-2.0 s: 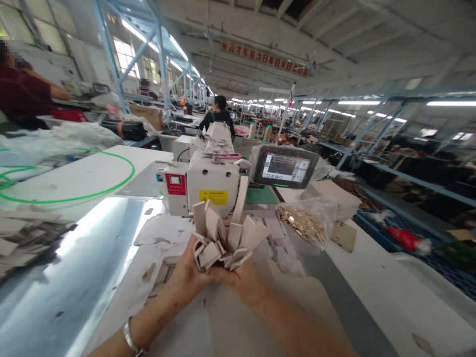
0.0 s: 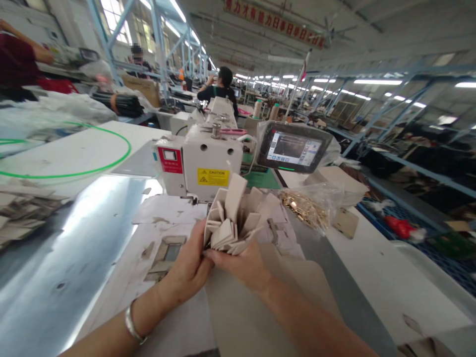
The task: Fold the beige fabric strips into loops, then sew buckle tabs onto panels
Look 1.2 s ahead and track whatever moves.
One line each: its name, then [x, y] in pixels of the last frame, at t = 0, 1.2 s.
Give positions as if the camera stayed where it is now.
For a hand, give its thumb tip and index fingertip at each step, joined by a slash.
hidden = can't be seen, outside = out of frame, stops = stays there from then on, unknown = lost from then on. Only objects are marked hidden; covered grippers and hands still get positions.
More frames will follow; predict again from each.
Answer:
bundle of beige fabric strips: [232, 223] [241, 227]
left hand: [211, 247]/[217, 215] [213, 244]/[230, 224]
right hand: [208, 251]/[211, 230] [214, 237]/[219, 218]

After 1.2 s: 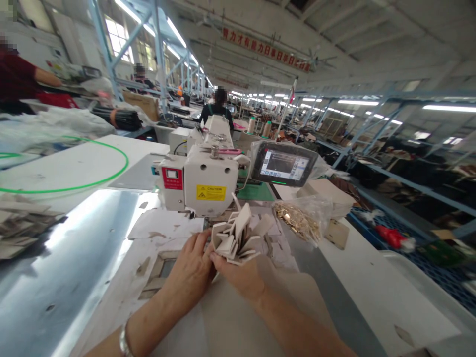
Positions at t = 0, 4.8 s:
bundle of beige fabric strips: [237, 241] [223, 278]
left hand: [210, 258]/[226, 238] [208, 242]/[208, 252]
right hand: [211, 251]/[216, 232] [206, 284]/[208, 264]

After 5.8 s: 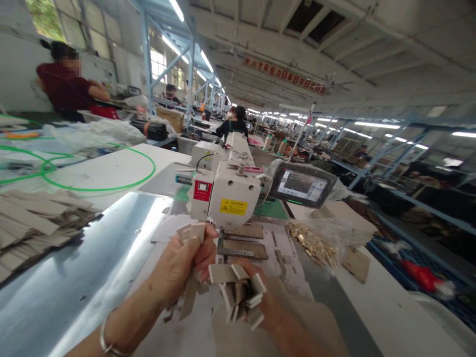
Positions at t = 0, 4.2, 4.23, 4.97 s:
bundle of beige fabric strips: hidden [240, 260] [240, 261] [254, 242]
left hand: [199, 232]/[212, 236] [246, 282]/[253, 273] [245, 281]/[249, 274] unknown

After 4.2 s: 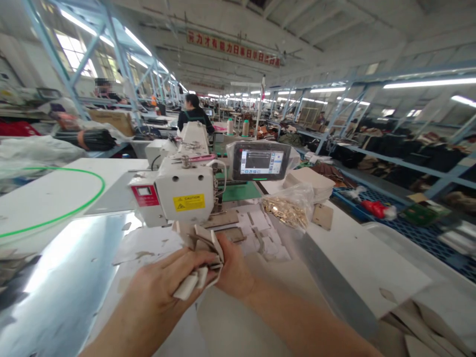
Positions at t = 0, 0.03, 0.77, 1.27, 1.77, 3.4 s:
bundle of beige fabric strips: [205, 254] [205, 254] [221, 230] [228, 232] [230, 234] hidden
small bunch of beige fabric strips: hidden hidden hidden [51, 284] outside [105, 287]
right hand: [197, 268]/[203, 245] [197, 267]/[204, 245] [212, 253]/[214, 236] [213, 249]/[218, 239] [212, 254]/[220, 243] unknown

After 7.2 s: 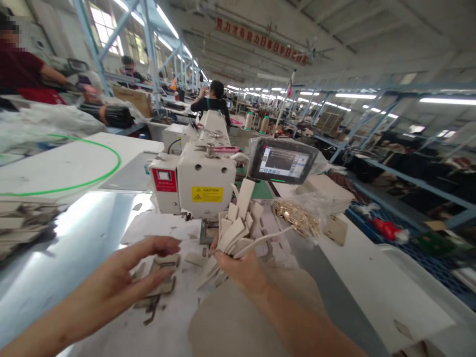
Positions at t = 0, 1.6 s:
bundle of beige fabric strips: [237, 231] [249, 234]
left hand: [176, 272]/[187, 246] [207, 238]/[221, 239]
right hand: [215, 252]/[213, 250] [249, 224]/[248, 221]

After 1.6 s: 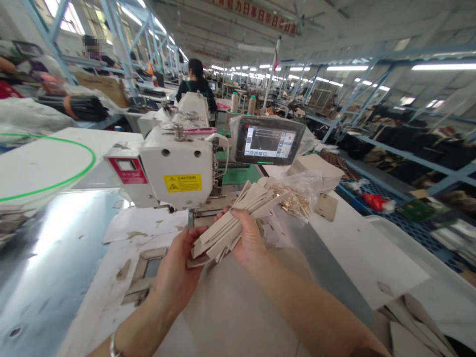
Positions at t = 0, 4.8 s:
bundle of beige fabric strips: [234, 220] [198, 232]
right hand: [232, 210]/[233, 207] [186, 260]/[194, 228]

